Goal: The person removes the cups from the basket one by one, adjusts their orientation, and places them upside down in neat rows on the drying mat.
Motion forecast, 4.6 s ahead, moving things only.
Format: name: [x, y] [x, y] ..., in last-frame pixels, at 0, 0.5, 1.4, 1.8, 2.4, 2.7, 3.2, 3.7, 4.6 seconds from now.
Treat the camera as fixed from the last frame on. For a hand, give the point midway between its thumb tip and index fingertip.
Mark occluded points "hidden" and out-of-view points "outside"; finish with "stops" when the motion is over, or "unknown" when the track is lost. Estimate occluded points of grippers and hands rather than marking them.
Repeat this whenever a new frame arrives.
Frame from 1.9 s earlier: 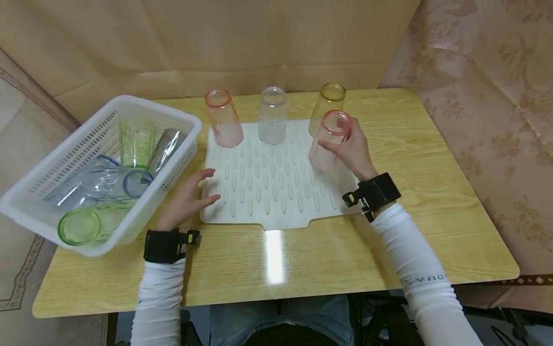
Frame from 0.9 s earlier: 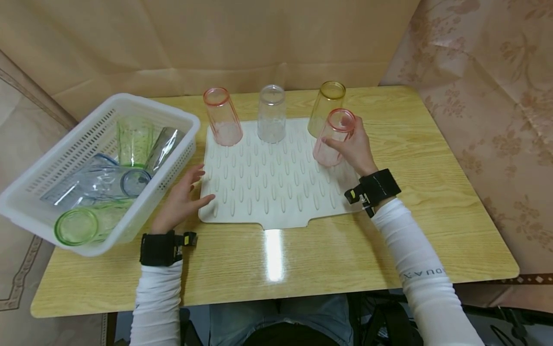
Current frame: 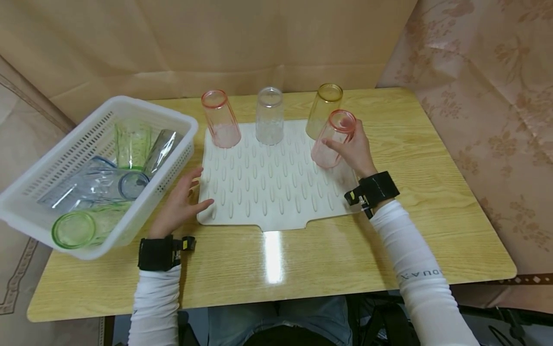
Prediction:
left hand: [209, 186] [209, 187] [211, 179] [201, 174] [180, 172] [168, 176] [143, 183] [108, 199] [103, 220]
right hand: [335, 129] [336, 127] [342, 115] [333, 110] [302, 120] [298, 127] [293, 136] [294, 140] [296, 148]

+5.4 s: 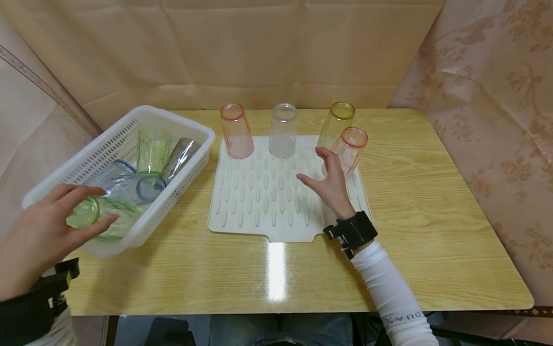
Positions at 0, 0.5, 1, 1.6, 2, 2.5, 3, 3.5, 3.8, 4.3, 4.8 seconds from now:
green translucent cup: [104, 215] [110, 205] [162, 199] [225, 189] [241, 185] [259, 187] [271, 191] [272, 191] [269, 187] [278, 178] [285, 166]
left hand: [113, 206] [120, 198] [175, 194] [232, 187] [249, 183] [267, 188] [281, 191] [283, 192] [278, 183] [252, 187] [247, 193]
right hand: [309, 162] [306, 164] [302, 166] [293, 173] [278, 181] [261, 189] [260, 190] [263, 189] [263, 190] [274, 178] [283, 165]

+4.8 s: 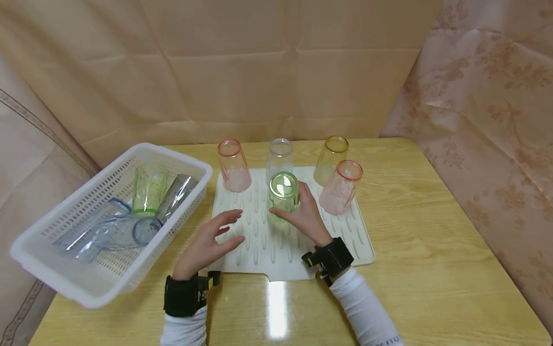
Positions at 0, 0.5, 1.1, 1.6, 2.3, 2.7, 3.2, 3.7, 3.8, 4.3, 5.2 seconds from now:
left hand: [245, 225] [245, 225] [245, 226] [244, 226] [243, 227] [235, 232] [194, 235] [146, 230] [142, 229] [131, 230] [152, 231]
right hand: [281, 195] [283, 190] [280, 191] [281, 190] [285, 186] [292, 194] [302, 206] [308, 213] [309, 214] [318, 216] [337, 213]

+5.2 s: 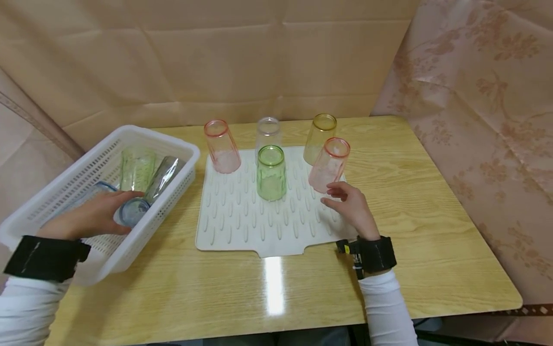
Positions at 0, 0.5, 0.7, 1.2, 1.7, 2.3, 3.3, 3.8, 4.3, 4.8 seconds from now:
blue translucent cup: [126, 211] [122, 207] [111, 203] [102, 200] [139, 201] [188, 189] [220, 181] stops
left hand: [141, 215] [133, 210] [121, 207] [114, 203] [146, 205] [192, 190] [221, 175] [222, 175] [220, 174] [220, 169]
right hand: [325, 194] [342, 185] [346, 183] stops

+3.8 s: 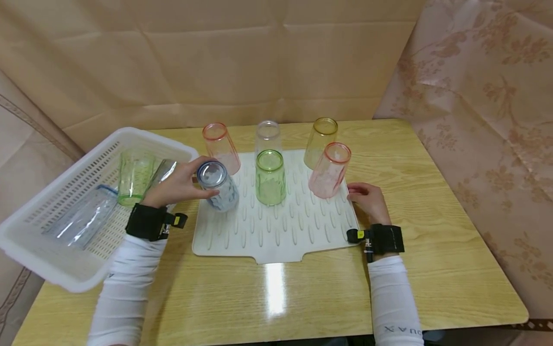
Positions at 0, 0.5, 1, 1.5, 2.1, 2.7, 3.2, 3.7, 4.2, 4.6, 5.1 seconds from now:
left hand: [219, 179] [218, 177] [217, 173] [217, 168] [208, 167] [162, 154] [146, 156] [135, 160] [126, 163] [131, 170] [138, 183]

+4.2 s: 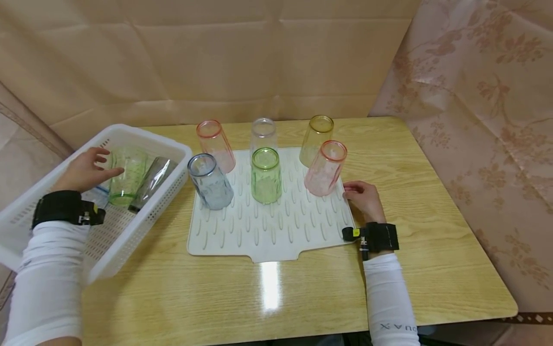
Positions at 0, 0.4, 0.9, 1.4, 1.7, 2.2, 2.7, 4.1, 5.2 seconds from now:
green translucent cup: [127, 176] [127, 176] [132, 173] [133, 175] [130, 173] [120, 172] [115, 171] [119, 174] [150, 191]
left hand: [118, 162] [123, 169] [130, 181] [128, 175] [127, 168] [116, 165] [109, 164] [117, 167] [151, 182]

